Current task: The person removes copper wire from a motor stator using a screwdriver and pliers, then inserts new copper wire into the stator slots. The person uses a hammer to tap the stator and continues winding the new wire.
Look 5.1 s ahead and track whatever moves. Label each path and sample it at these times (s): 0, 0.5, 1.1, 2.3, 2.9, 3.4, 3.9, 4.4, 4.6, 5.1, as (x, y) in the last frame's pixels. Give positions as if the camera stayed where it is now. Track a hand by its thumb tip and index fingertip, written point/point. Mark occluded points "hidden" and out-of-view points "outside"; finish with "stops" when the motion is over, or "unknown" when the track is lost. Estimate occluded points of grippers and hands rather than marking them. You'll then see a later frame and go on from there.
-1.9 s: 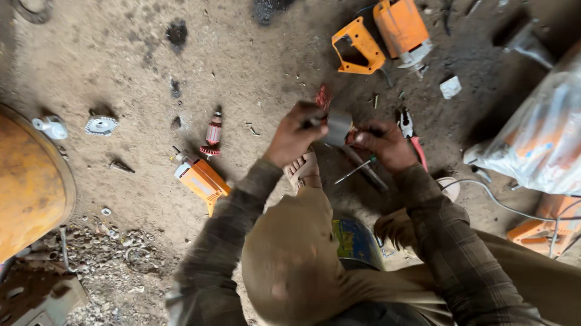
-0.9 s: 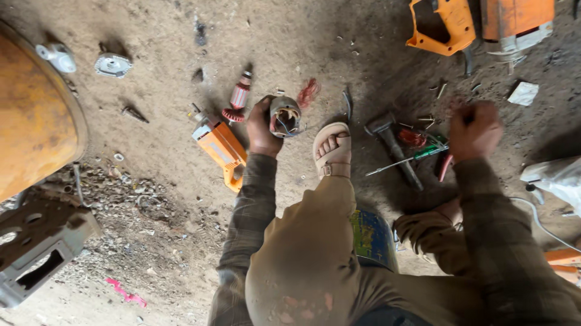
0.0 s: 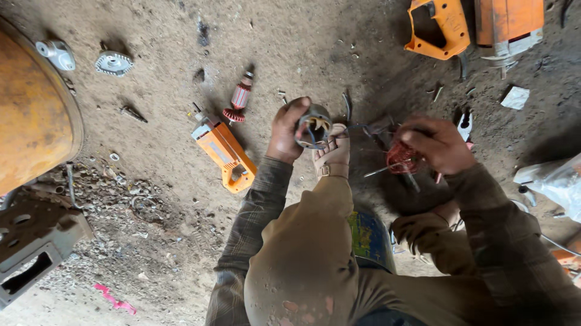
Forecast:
grey metal motor stator: (313, 127) (301, 137) (321, 127) (254, 116) (279, 112) (324, 114) (336, 115) (406, 134) (490, 170) (577, 320)
left hand: (305, 100)/(307, 114) (290, 111)/(299, 110) (304, 103)/(313, 110) (231, 86)/(239, 95) (257, 84)/(266, 86) (306, 88)/(314, 98) (319, 92)/(326, 100) (373, 161)/(380, 127) (411, 240)/(475, 203) outside
right hand: (400, 133)/(394, 136) (439, 96)/(446, 90) (347, 144)/(357, 109) outside/(573, 173) (421, 147)/(420, 133) (428, 131)/(455, 108) (353, 149)/(360, 143) (432, 157)/(415, 136) (515, 209)/(499, 174) outside/(576, 248)

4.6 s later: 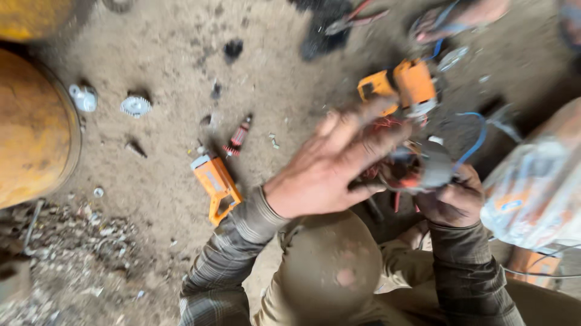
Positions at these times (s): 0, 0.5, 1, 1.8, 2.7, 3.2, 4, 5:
grey metal motor stator: (423, 167) (487, 227) (484, 232) (476, 248) (455, 244) (439, 236) (433, 219) (397, 203)
bundle of copper wire: hidden (464, 228) (434, 285) (457, 286) (444, 273) (421, 247) (418, 228) (384, 206)
left hand: (379, 191)/(404, 125) (439, 292)/(451, 280) (435, 263)/(456, 242) (438, 292)/(478, 267) (423, 282)/(438, 267) (424, 237)/(422, 203) (411, 223)/(419, 196) (390, 247)/(390, 174)
right hand: (444, 190)/(429, 169) (503, 239)/(484, 207) (515, 264)/(508, 230) (488, 258)/(477, 235) (472, 248)/(469, 224) (465, 250)/(460, 229) (473, 224)/(454, 189) (451, 192)/(454, 188)

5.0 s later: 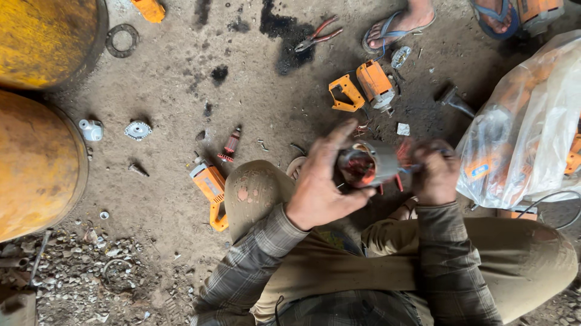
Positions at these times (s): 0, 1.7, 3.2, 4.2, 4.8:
grey metal motor stator: (370, 164) (186, 125) (368, 124) hidden hidden
bundle of copper wire: (360, 169) hidden (402, 108) (551, 113) outside
left hand: (367, 193)/(350, 124) (167, 134)/(180, 119) (367, 113)/(366, 90) (368, 158)/(368, 153) (269, 181)/(268, 174)
right hand: (418, 154)/(420, 151) (360, 118)/(362, 111) (408, 100)/(388, 80) outside/(568, 96) outside

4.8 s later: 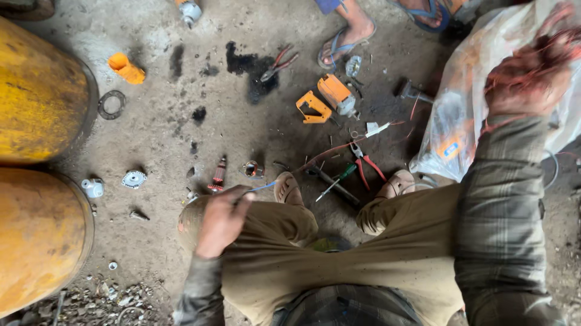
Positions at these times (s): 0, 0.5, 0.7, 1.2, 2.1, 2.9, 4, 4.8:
bundle of copper wire: (540, 62) (508, 48) (568, 42) (358, 125) (324, 147) (293, 110) (344, 191) (312, 157)
left hand: (250, 197)/(250, 192) (391, 147)/(395, 138) (363, 159)/(366, 164) (359, 133)/(344, 110) (322, 155)/(310, 118) (311, 117)/(304, 106) (350, 204)/(348, 189) (325, 179)/(306, 144)
right hand: (571, 26)/(550, 30) (549, 12)/(537, 12) outside (356, 129)/(358, 115) (342, 167)/(340, 152) (340, 169)/(336, 158) (356, 161)/(360, 161) (302, 175)/(306, 142)

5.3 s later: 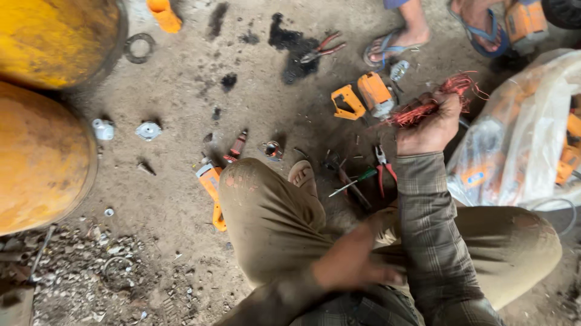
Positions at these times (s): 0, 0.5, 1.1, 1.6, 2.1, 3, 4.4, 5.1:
bundle of copper wire: (431, 102) (363, 150) (378, 216) (373, 187) (377, 147) (393, 193) (79, 105) (79, 105)
left hand: (394, 253)/(378, 206) (384, 180)/(384, 165) (360, 240)/(366, 225) (344, 192)/(344, 187) (350, 173)/(346, 168) (357, 211)/(356, 198) (207, 171)/(209, 170) (276, 179)/(264, 149)
right hand: (438, 95)/(436, 97) (368, 168)/(370, 143) (365, 205)/(348, 186) (389, 157)/(394, 154) (397, 188)/(396, 183) (374, 173)/(371, 167) (398, 170)/(402, 164) (352, 190)/(358, 187)

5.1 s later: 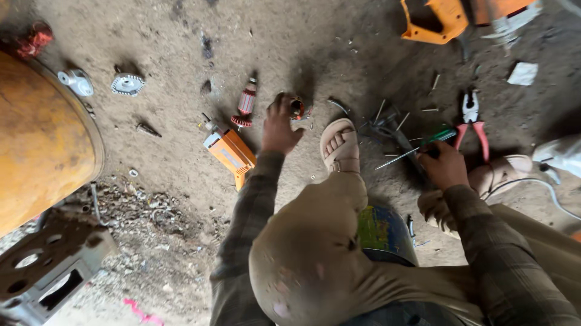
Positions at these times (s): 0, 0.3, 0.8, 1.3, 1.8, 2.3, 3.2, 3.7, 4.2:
grey motor stator with copper windings: (295, 107) (309, 110) (327, 96) (322, 94) (325, 93) (333, 95) (332, 101) stops
metal hammer: (402, 142) (402, 146) (404, 136) (383, 126) (398, 117) (393, 141) (364, 117) (366, 108) (379, 110)
left hand: (305, 126)/(286, 86) (316, 121)/(300, 95) (332, 104)/(319, 81) (331, 111)/(315, 74) (333, 112)/(314, 74) (336, 106)/(321, 65) (345, 124)/(326, 85) stops
right hand: (410, 149)/(419, 140) (405, 164)/(421, 149) (398, 160)/(408, 146) (392, 163)/(396, 150) (406, 149)/(385, 143) (379, 144)/(375, 139) (371, 129)/(379, 111) (364, 122)/(373, 99) (359, 112)/(370, 96)

